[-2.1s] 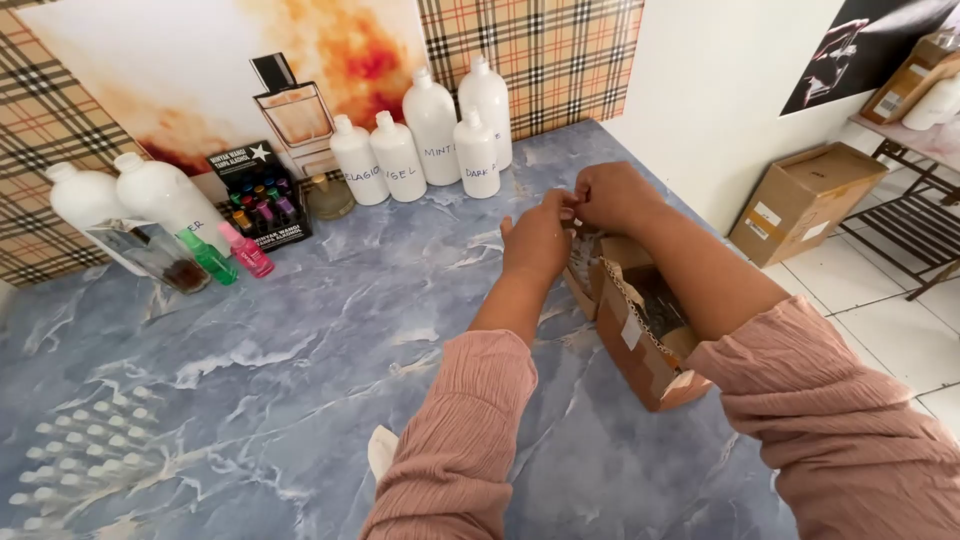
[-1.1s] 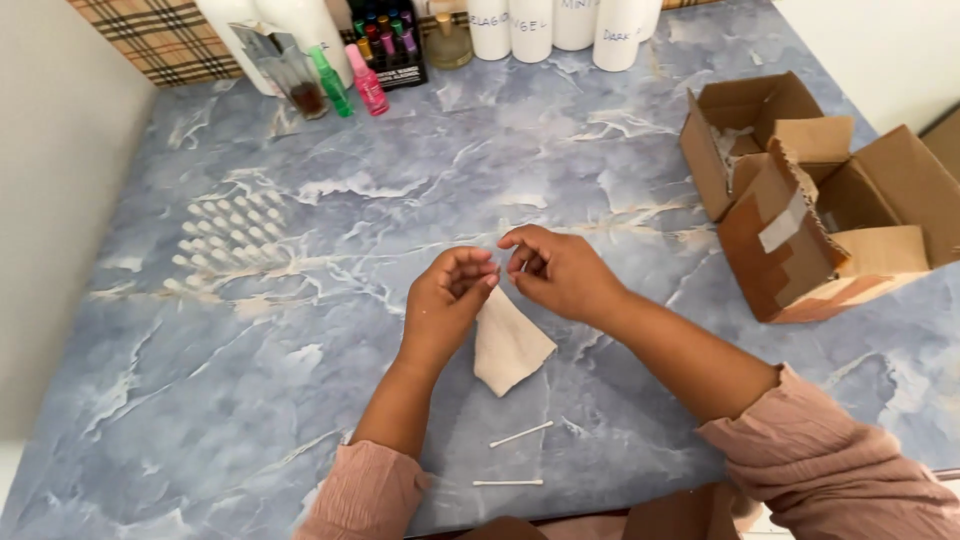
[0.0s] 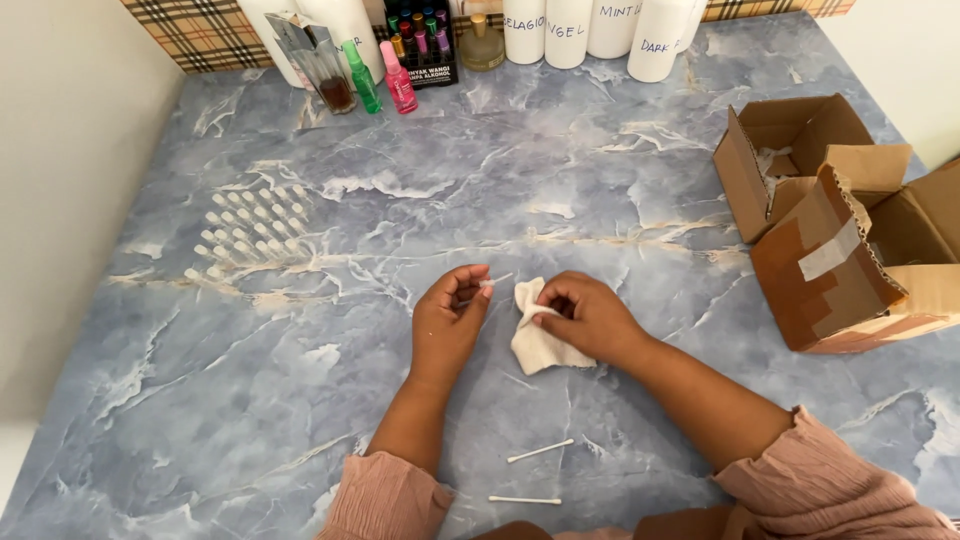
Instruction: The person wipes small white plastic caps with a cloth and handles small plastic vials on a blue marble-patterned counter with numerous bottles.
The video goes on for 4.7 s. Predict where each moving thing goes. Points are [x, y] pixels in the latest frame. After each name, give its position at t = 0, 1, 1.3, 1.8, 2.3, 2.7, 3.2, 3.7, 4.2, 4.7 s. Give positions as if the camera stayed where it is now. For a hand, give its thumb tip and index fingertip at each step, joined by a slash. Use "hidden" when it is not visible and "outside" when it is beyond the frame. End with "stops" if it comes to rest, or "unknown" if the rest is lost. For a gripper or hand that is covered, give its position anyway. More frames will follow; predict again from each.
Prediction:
white cotton swab: [540, 450] [540, 450] [540, 450] [540, 450] [540, 450] [526, 459] [545, 300] [534, 311] [534, 312] [538, 344]
small white plastic cap with stem: [492, 280] [516, 295] [514, 301] [505, 297] [492, 295] [489, 290] [511, 301] [524, 311] [524, 312] [501, 290]
left hand: [486, 289]/[485, 269] [520, 318]/[518, 285] [509, 311]/[507, 278] [499, 303]/[499, 274] [482, 298]/[487, 267] [492, 294]/[488, 261] [514, 307]/[512, 269] [523, 316]/[524, 275] [522, 317]/[524, 278] [505, 298]/[501, 263]
right hand: [539, 318]/[543, 307] [539, 316]/[544, 305] [541, 314]/[546, 304] [543, 318]/[547, 305] [524, 456]/[516, 431] [544, 442]/[540, 445] [550, 302]/[548, 295] [538, 308]/[543, 308] [538, 311]/[538, 308] [532, 347]/[539, 339]

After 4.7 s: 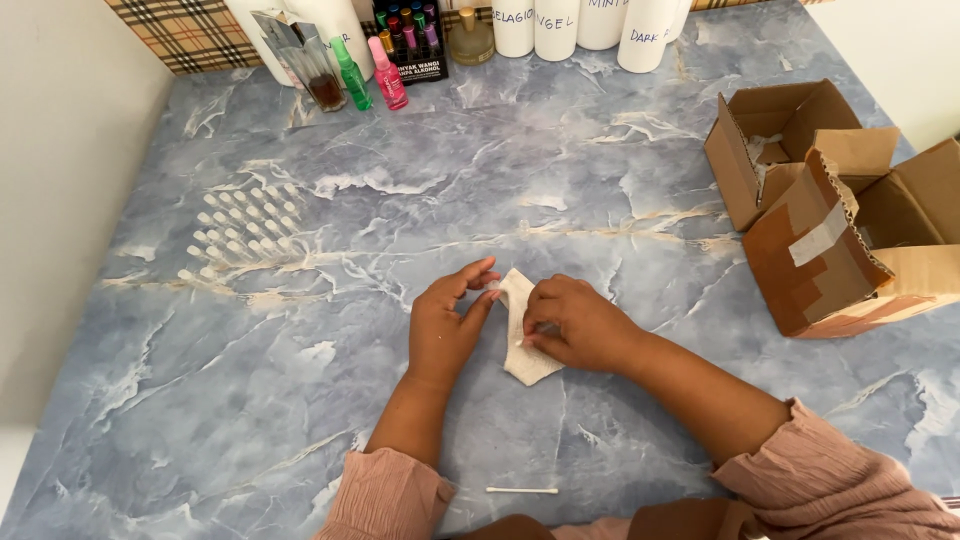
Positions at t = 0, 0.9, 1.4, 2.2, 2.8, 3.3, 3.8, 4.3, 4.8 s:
small white plastic cap with stem: [494, 285] [532, 190] [529, 201] [521, 216] [521, 215] [526, 209] [529, 194] [554, 175] [550, 194]
small clear vial: hidden [506, 218] [523, 226] hidden hidden [526, 224] [529, 214] [552, 205] [550, 212]
left hand: [497, 292]/[493, 258] [519, 218]/[508, 189] [527, 237]/[523, 215] [526, 239]/[522, 221] [527, 233]/[523, 217] [532, 234]/[524, 209] [527, 223]/[516, 190] [532, 223]/[535, 196] [540, 224]/[548, 203]
right hand: [527, 341]/[533, 333] [533, 194]/[529, 173] [525, 209]/[527, 189] [522, 221]/[515, 211] [522, 222]/[515, 207] [522, 233]/[514, 193] [526, 227]/[522, 181] [546, 225]/[548, 160] [552, 212]/[540, 173]

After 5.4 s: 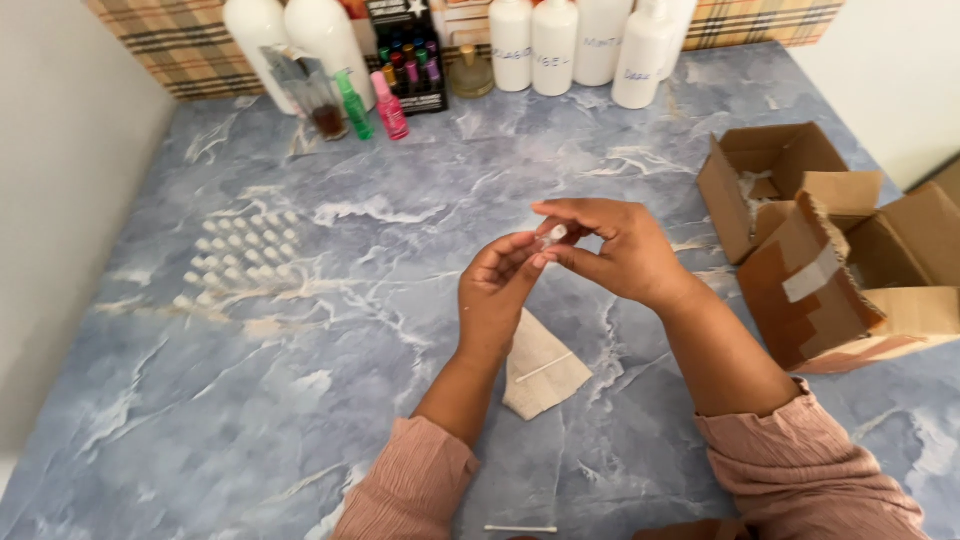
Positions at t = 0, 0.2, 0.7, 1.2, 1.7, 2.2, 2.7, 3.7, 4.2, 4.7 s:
small white plastic cap with stem: [558, 233] [533, 232] [276, 285] [234, 310] [232, 307] [236, 309] [232, 310] hidden hidden hidden
small clear vial: [542, 245] [519, 246] [280, 303] [241, 321] [239, 318] [242, 319] [239, 320] hidden hidden hidden
left hand: [546, 256]/[530, 233] [521, 258]/[506, 232] [281, 313]/[265, 301] [229, 330]/[224, 311] [230, 330]/[227, 313] [232, 332]/[226, 313] [242, 333]/[222, 321] [508, 283]/[505, 248] [570, 294]/[576, 265] [573, 298]/[580, 265]
right hand: [543, 252]/[536, 210] [523, 252]/[521, 221] [295, 303]/[278, 267] [259, 319]/[238, 290] [259, 322]/[235, 285] [262, 323]/[240, 283] [264, 323]/[254, 281] [530, 277]/[520, 264] [540, 309]/[525, 296] [544, 316]/[530, 300]

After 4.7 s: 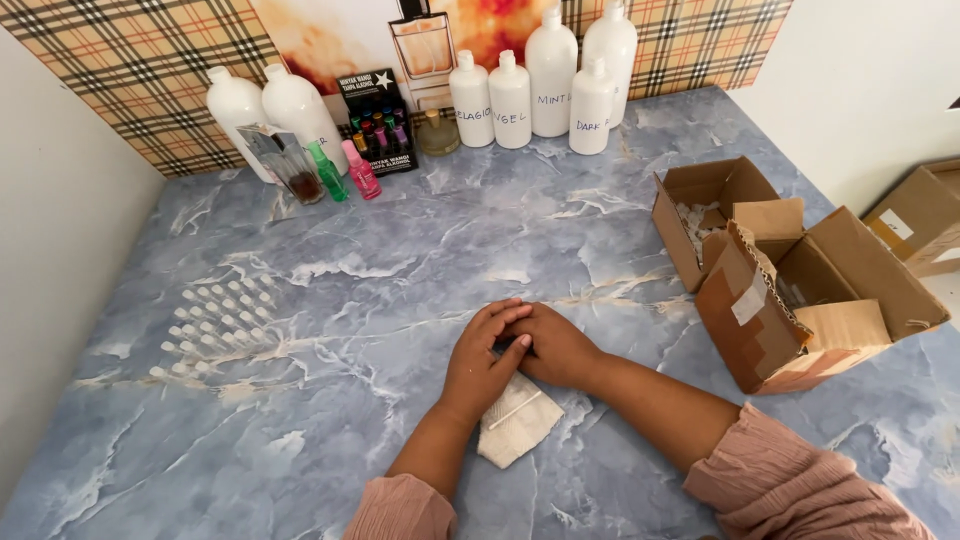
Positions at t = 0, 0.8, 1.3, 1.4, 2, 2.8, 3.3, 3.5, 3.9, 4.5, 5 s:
small clear vial: hidden hidden hidden hidden hidden [653, 253] [510, 292] [510, 296] [485, 294] [496, 296] [495, 298]
left hand: [529, 338]/[533, 306] [574, 303]/[585, 261] [777, 247]/[792, 236] [773, 262]/[766, 264] [766, 272]/[749, 267] [656, 264]/[655, 230] [515, 298]/[505, 270] [505, 298]/[503, 279] [478, 294]/[481, 278] [489, 302]/[490, 277] [494, 308]/[493, 283]
right hand: [506, 356]/[493, 342] [556, 309]/[540, 291] [805, 255]/[808, 248] [794, 265]/[808, 257] [779, 289]/[777, 299] [658, 255]/[667, 236] [526, 291]/[525, 280] [521, 306]/[523, 297] [505, 361]/[500, 345] [503, 389]/[482, 386] [531, 400]/[536, 387]

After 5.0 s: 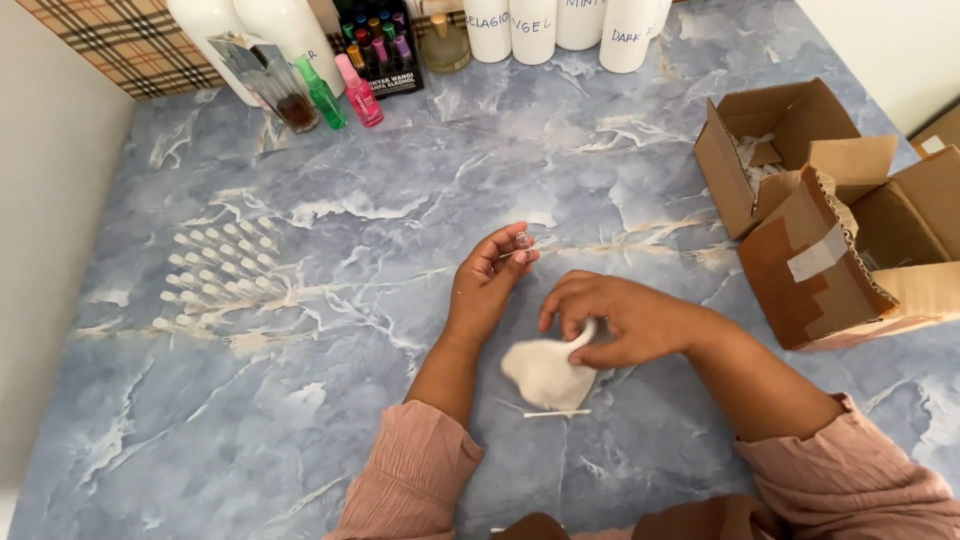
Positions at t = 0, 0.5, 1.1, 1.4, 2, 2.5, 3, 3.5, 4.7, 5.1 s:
white cloth: [550, 369] [581, 251] [568, 269] [566, 276] [570, 280] [567, 278] [567, 285] [572, 296] [572, 301] [571, 291]
small clear vial: [523, 243] [541, 253] [548, 256] [542, 254] [547, 264] [542, 254] [550, 259] [554, 269] [554, 272] [549, 258]
left hand: [522, 254]/[521, 225] [542, 266]/[538, 235] [553, 268]/[544, 237] [547, 264]/[534, 238] [546, 265]/[539, 240] [537, 257]/[536, 248] [547, 262]/[543, 250] [556, 269]/[552, 257] [559, 272]/[555, 265] [543, 262]/[540, 249]
right hand: [569, 360]/[575, 345] [593, 250]/[609, 246] [555, 274]/[559, 261] [555, 280]/[560, 265] [562, 280]/[564, 259] [549, 295]/[546, 265] [559, 273]/[559, 247] [561, 275]/[555, 257] [559, 282]/[552, 263] [565, 273]/[563, 247]

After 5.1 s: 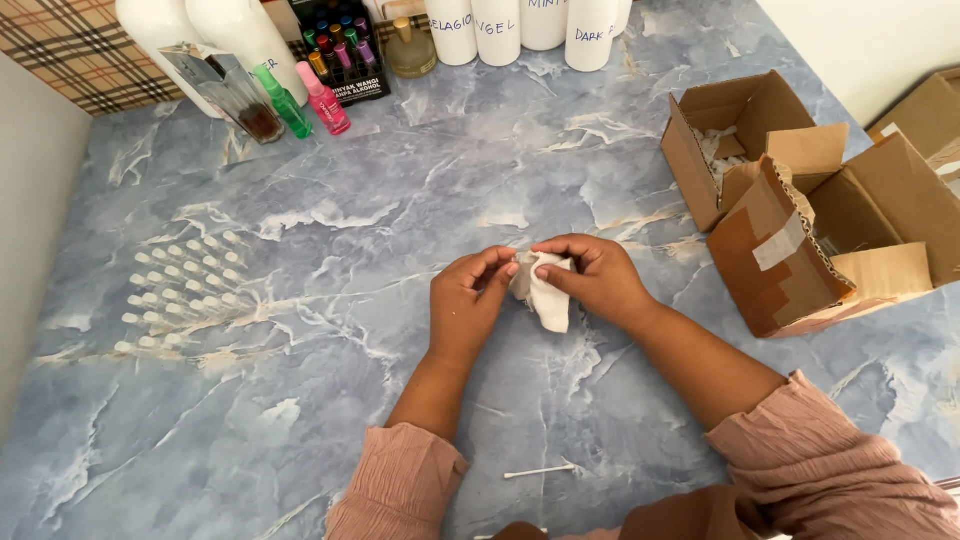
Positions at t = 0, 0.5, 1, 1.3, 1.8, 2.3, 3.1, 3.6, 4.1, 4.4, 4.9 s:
white cotton swab: [538, 471] [538, 471] [538, 471] [538, 471] [538, 471] [538, 471] [538, 471] [519, 478] [567, 245] [554, 245] [550, 256]
left hand: [515, 264]/[511, 250] [512, 264]/[513, 249] [528, 272]/[525, 255] [525, 270]/[525, 255] [532, 275]/[524, 256] [532, 271]/[526, 255] [513, 270]/[508, 242] [514, 272]/[507, 241] [515, 273]/[509, 242] [516, 276]/[511, 243] [527, 279]/[518, 248]
right hand: [538, 273]/[535, 247] [539, 272]/[540, 254] [527, 280]/[528, 260] [531, 275]/[530, 252] [532, 270]/[526, 253] [526, 277]/[527, 259] [526, 465]/[516, 441] [530, 461]/[532, 464] [563, 252]/[553, 245] [553, 245]/[545, 242] [546, 257]/[538, 255]

